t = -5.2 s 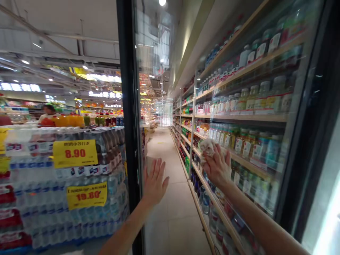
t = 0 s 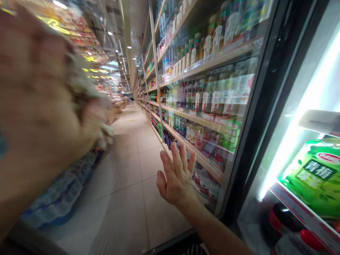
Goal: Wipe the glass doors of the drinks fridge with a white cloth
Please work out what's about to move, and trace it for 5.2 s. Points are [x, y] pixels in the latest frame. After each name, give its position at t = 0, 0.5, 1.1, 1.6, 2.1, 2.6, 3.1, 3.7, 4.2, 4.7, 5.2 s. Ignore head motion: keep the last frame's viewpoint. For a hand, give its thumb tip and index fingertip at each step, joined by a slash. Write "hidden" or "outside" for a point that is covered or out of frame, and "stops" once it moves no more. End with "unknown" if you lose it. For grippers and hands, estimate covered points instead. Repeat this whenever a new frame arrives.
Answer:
white cloth: hidden hidden [70, 112] hidden [30, 98] [137, 112] [154, 115] [226, 101] [213, 65] [217, 153] [180, 165]
black-framed glass fridge door: [146, 92] [155, 97] [118, 70] [95, 58] [65, 42] [64, 48] [71, 55] [91, 65] [87, 57] [101, 75] [102, 85]
right hand: [161, 173]/[162, 151] [161, 174]/[160, 155] [161, 174]/[160, 154] [138, 172]/[128, 148] [8, 150]/outside [131, 137]/[139, 132] [153, 138]/[151, 118] [207, 109]/[221, 89] [172, 103]/[184, 66] [193, 167]/[205, 149] [169, 186]/[170, 170]

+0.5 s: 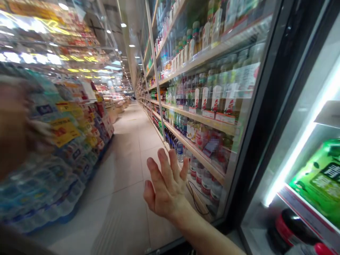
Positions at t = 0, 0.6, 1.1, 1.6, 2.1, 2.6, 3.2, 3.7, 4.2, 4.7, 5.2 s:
white cloth: hidden [13, 111] hidden outside [110, 110] [135, 113] [223, 92] [201, 36] [214, 157] [172, 170] [47, 234]
black-framed glass fridge door: [141, 92] [88, 59] [41, 37] outside outside outside [39, 48] [25, 35] [62, 64] [68, 78] [73, 97]
right hand: [149, 181]/[148, 160] [149, 181]/[144, 160] [115, 184]/[89, 158] outside [102, 141]/[116, 135] [134, 142]/[131, 117] [199, 103]/[217, 77] [150, 96]/[161, 43] [187, 172]/[201, 153] [160, 194]/[160, 177] outside/[37, 249]

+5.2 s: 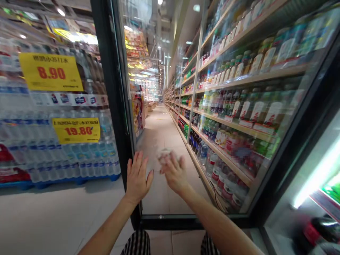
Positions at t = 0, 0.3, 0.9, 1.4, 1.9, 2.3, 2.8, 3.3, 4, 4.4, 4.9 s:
white cloth: [165, 157] [206, 149] [191, 165] [181, 172] [204, 161] [197, 146] [184, 133] [168, 117] [215, 112] [274, 107] [275, 84]
black-framed glass fridge door: [199, 99] [201, 100] [202, 97] [198, 99] [197, 96] [201, 94] [203, 95] [206, 90] [208, 86] [202, 82] [210, 80]
left hand: [151, 170]/[148, 157] [150, 177]/[148, 165] [179, 172]/[179, 159] [173, 177]/[175, 164] [180, 170]/[182, 157] [171, 162]/[170, 149] [152, 158]/[147, 145] [149, 149]/[142, 132] [176, 128]/[171, 109] [177, 122]/[172, 101] [165, 116]/[157, 94]
right hand: [167, 168]/[162, 161] [190, 161]/[191, 151] [194, 174]/[190, 166] [184, 182]/[179, 176] [205, 170]/[201, 160] [203, 156]/[199, 146] [182, 146]/[178, 137] [165, 135]/[160, 124] [210, 126]/[209, 113] [257, 119]/[266, 105] [245, 101]/[257, 86]

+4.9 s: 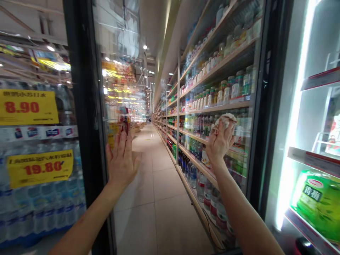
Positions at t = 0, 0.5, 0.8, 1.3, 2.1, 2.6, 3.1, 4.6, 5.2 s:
white cloth: [226, 123] [170, 114] [143, 106] [130, 84] [153, 64] [193, 81] [249, 84] [171, 100] [176, 124]
black-framed glass fridge door: [178, 120] [177, 119] [177, 116] [179, 108] [175, 100] [175, 98] [175, 105] [160, 110] [177, 110]
left hand: [141, 154]/[131, 137] [119, 148]/[107, 130] [109, 138]/[92, 116] [104, 125]/[85, 102] [109, 100]/[92, 72] [134, 99]/[122, 78] [137, 103]/[124, 84] [125, 142]/[115, 123] [129, 139]/[119, 120]
right hand: [209, 135]/[215, 123] [161, 133]/[161, 119] [140, 127]/[133, 113] [127, 107]/[120, 91] [152, 84]/[147, 66] [193, 95]/[189, 82] [230, 94]/[238, 83] [161, 122]/[162, 107] [184, 134]/[179, 123]

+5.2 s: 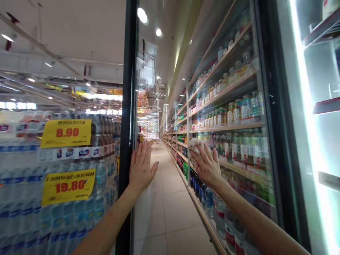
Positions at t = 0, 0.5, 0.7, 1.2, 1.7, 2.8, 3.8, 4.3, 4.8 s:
white cloth: [195, 147] [225, 133] [194, 147] [220, 148] [233, 147] [194, 157] [176, 139] [192, 155] [147, 133]
black-framed glass fridge door: [197, 135] [198, 133] [197, 135] [198, 137] [197, 139] [200, 141] [199, 137] stops
left hand: [156, 161]/[151, 146] [160, 167]/[156, 151] [172, 177]/[172, 161] [166, 175]/[164, 159] [175, 177]/[172, 161] [204, 181]/[198, 159] [180, 152]/[181, 145] [186, 160]/[189, 155] [163, 151]/[161, 140]
right hand: [203, 156]/[198, 146] [213, 148]/[214, 135] [201, 158]/[195, 148] [213, 162]/[211, 150] [220, 162]/[223, 149] [196, 178]/[199, 164] [216, 162]/[218, 149] stops

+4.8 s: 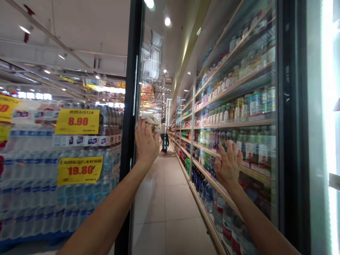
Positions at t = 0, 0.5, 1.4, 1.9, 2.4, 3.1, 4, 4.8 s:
white cloth: [150, 123] [186, 159] [154, 134] [185, 157] [160, 116] [175, 127] [186, 166] [172, 143]
left hand: [165, 142]/[163, 132] [178, 163]/[185, 156] [163, 152]/[163, 141] [177, 162]/[184, 155] [171, 135]/[171, 122] [175, 141]/[179, 130] [176, 170]/[184, 162] [156, 160]/[153, 144]
right hand: [218, 158]/[220, 145] [218, 159]/[220, 146] [218, 160]/[221, 147] [218, 160]/[220, 147] [218, 160]/[220, 148] [218, 160]/[221, 148] [219, 162]/[220, 149] [167, 157]/[166, 145]

